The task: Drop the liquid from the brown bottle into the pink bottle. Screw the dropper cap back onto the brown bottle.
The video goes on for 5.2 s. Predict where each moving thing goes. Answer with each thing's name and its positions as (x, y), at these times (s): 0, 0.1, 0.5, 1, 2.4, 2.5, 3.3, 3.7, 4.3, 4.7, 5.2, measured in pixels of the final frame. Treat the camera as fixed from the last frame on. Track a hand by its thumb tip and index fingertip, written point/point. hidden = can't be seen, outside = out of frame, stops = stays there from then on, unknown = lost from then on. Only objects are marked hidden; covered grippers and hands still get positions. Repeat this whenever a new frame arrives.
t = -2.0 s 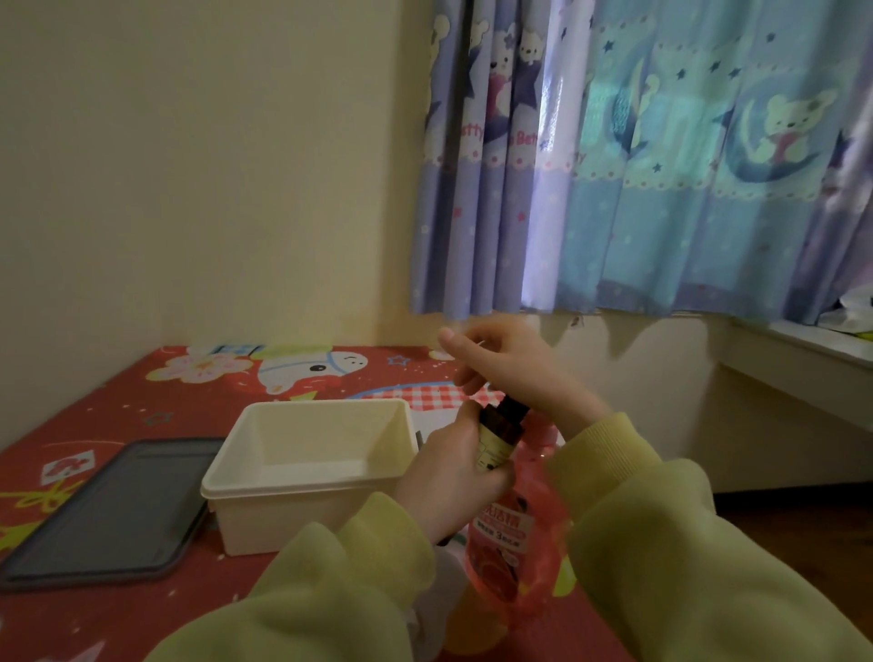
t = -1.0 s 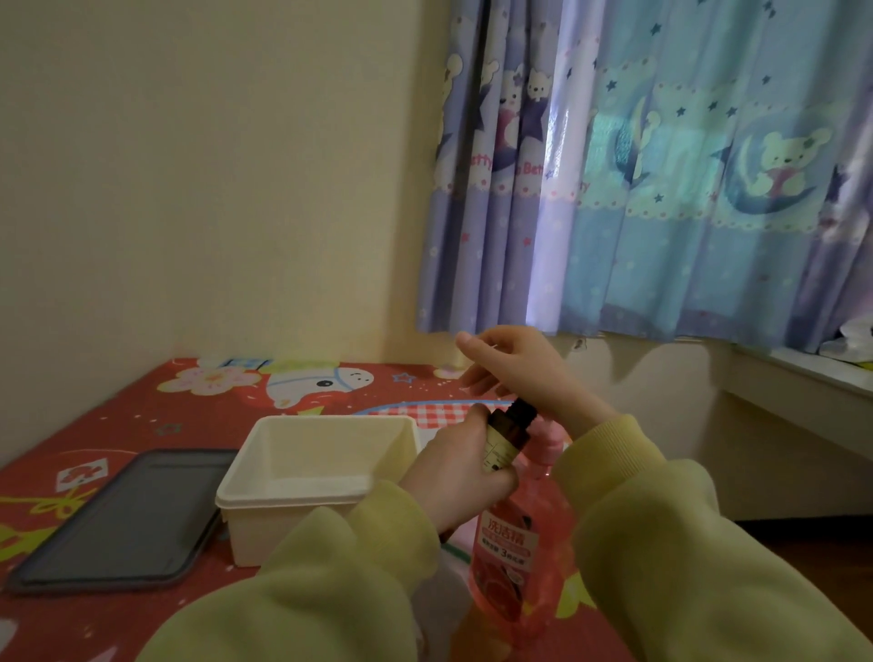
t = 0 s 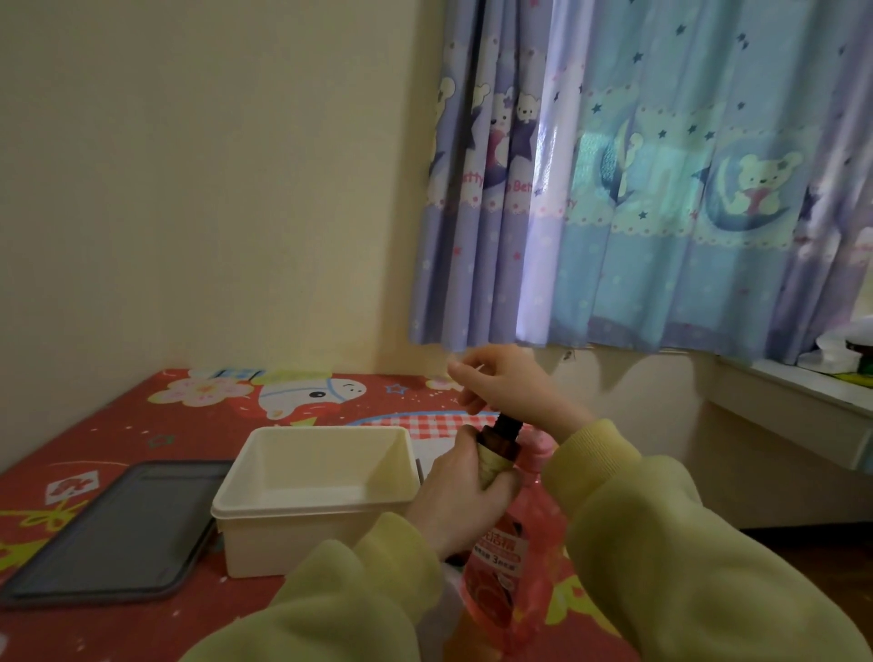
brown bottle with yellow label: (488, 467) (488, 468) (470, 490) (382, 484) (172, 560) (179, 550) (305, 434) (334, 413) (334, 414) (337, 415) (338, 406)
black spray cap with tube: hidden hidden hidden hidden (270, 625) (267, 593) (379, 271) (394, 142) (383, 125) (377, 172) (362, 232)
left hand: (527, 465)/(500, 445) (522, 462)/(497, 446) (511, 467)/(478, 450) (423, 463)/(393, 431) (221, 535)/(200, 491) (227, 525)/(206, 486) (349, 404)/(335, 375) (380, 381)/(358, 351) (382, 381)/(352, 348) (386, 380)/(354, 346) (385, 370)/(355, 339)
right hand: (446, 362)/(451, 379) (455, 362)/(454, 377) (518, 319)/(501, 323) (452, 324)/(438, 333) (252, 614)/(268, 609) (250, 596)/(266, 596) (358, 268)/(372, 287) (366, 134)/(382, 166) (351, 117)/(371, 146) (345, 169)/(367, 188) (337, 230)/(355, 232)

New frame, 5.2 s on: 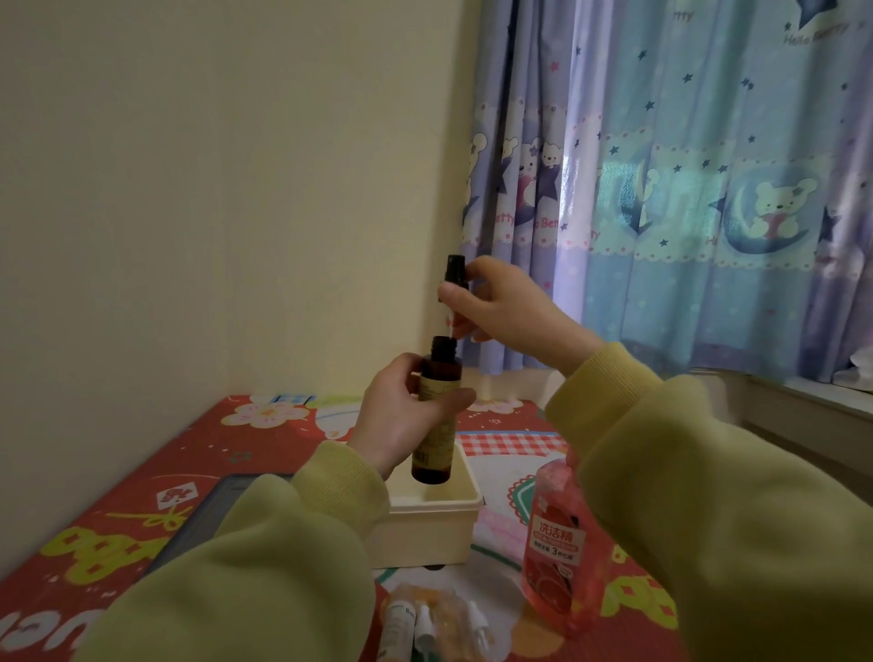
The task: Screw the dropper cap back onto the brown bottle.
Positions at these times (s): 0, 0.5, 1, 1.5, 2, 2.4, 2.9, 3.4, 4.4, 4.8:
brown bottle with yellow label: (436, 412) (431, 420) (427, 423) (414, 416) (410, 432) (412, 438) (412, 439) (411, 440) (390, 450) (365, 501)
black spray cap with tube: (454, 281) (444, 330) (437, 338) (418, 331) (418, 349) (423, 356) (419, 355) (425, 358) (399, 376) (375, 426)
left hand: (472, 384)/(447, 361) (466, 387)/(445, 366) (463, 390)/(438, 363) (446, 380)/(422, 359) (449, 398)/(422, 370) (449, 404)/(423, 376) (447, 404)/(427, 379) (451, 405)/(428, 383) (420, 421)/(395, 406) (383, 470)/(383, 446)
right hand: (438, 281)/(447, 281) (438, 326)/(432, 318) (418, 337)/(429, 320) (412, 328)/(411, 304) (389, 342)/(412, 334) (392, 349)/(416, 338) (397, 354)/(408, 329) (413, 349)/(422, 328) (387, 378)/(396, 363) (364, 428)/(374, 411)

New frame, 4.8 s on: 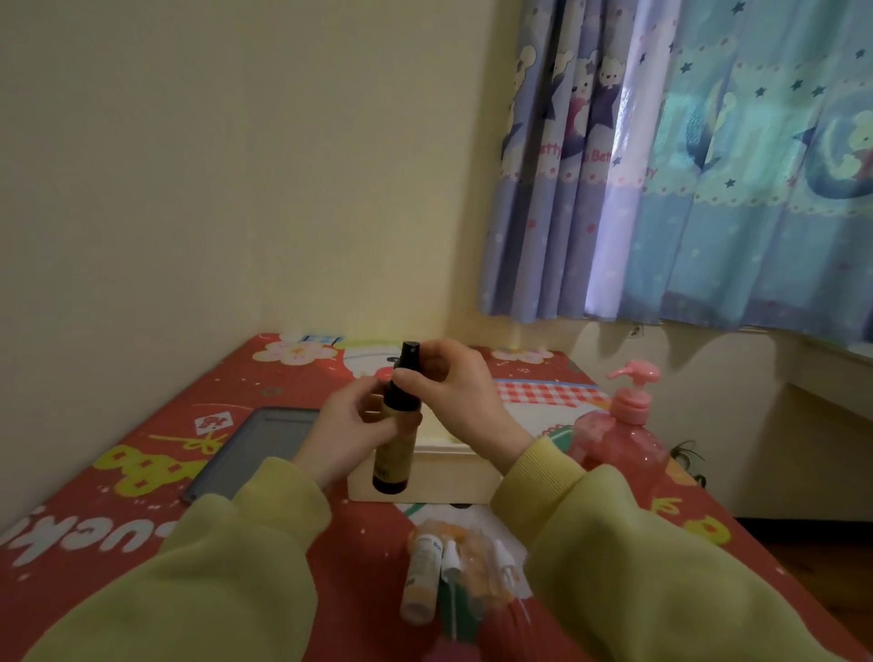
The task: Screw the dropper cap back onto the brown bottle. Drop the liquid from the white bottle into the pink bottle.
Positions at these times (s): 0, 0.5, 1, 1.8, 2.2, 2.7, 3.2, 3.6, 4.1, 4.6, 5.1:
brown bottle with yellow label: (396, 441) (359, 504) (355, 507) (356, 492) stops
black spray cap with tube: (408, 366) (369, 440) (360, 441) stops
small translucent white bottle: (423, 575) (423, 575) (423, 575) (423, 572) (441, 530) (526, 441) (601, 420) (609, 403) (610, 408) (612, 399) (609, 394)
left hand: (414, 411)/(414, 387) (377, 487)/(373, 460) (370, 486)/(361, 465) (448, 567)/(415, 569) (471, 552)/(446, 537) (536, 463)/(525, 426) (612, 443)/(594, 401) (603, 425)/(594, 407) (611, 413)/(589, 392) (610, 406)/(591, 383) (610, 407)/(590, 373)
right hand: (395, 367)/(406, 350) (356, 443)/(373, 427) (347, 452)/(362, 425) (437, 523)/(439, 542) (454, 501)/(452, 521) (543, 383)/(537, 400) (611, 297)/(602, 310) (575, 313)/(572, 331) (551, 321)/(548, 347) (556, 309)/(550, 339) (557, 304)/(551, 337)

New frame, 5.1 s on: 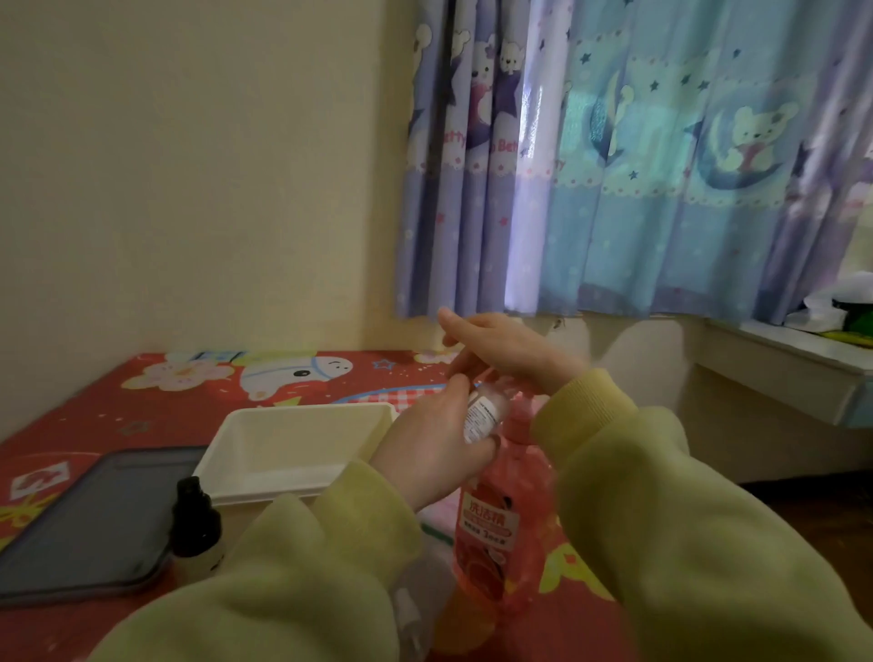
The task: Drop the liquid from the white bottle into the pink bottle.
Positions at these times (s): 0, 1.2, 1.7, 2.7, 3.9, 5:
small translucent white bottle: (480, 419) (477, 429) (477, 417) (474, 437) (474, 420) (475, 437)
left hand: (499, 425)/(478, 385) (493, 432)/(478, 408) (487, 429)/(479, 403) (487, 447)/(479, 413) (484, 433)/(480, 398) (491, 447)/(479, 428)
right hand: (436, 307)/(438, 345) (429, 329)/(447, 359) (429, 331)/(443, 356) (419, 358)/(440, 378) (428, 334)/(443, 359) (427, 343)/(444, 371)

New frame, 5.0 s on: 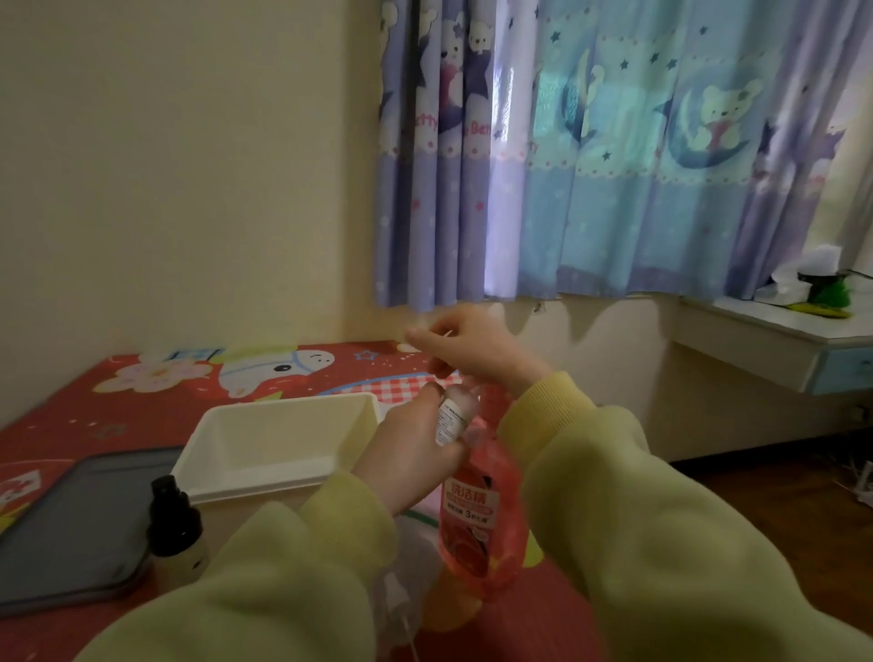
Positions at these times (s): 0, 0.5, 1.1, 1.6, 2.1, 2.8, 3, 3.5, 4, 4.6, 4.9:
right hand: (401, 326)/(420, 354) (405, 325)/(424, 350) (405, 318)/(423, 342) (405, 319)/(421, 338) (397, 324)/(418, 343) (397, 319)/(417, 347) (396, 330)/(418, 358) (408, 316)/(422, 344) (407, 312)/(428, 336) (404, 312)/(425, 340) (400, 321)/(419, 350)

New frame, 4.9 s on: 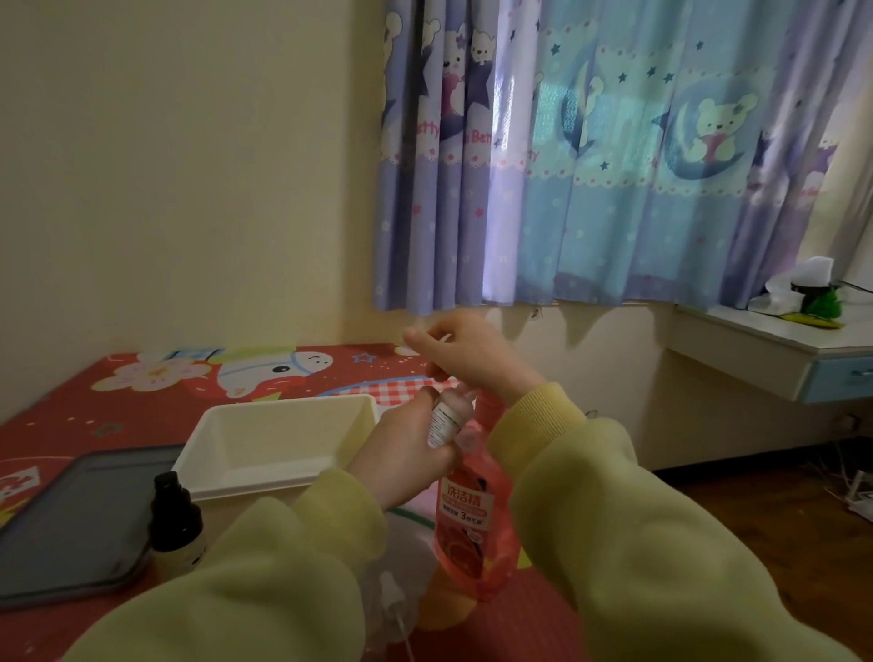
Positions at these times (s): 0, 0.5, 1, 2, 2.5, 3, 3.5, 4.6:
right hand: (400, 327)/(419, 355) (405, 323)/(428, 352) (409, 326)/(435, 350) (406, 329)/(424, 359) (405, 332)/(426, 361) (403, 333)/(423, 359) (403, 325)/(420, 350) (417, 296)/(425, 336)

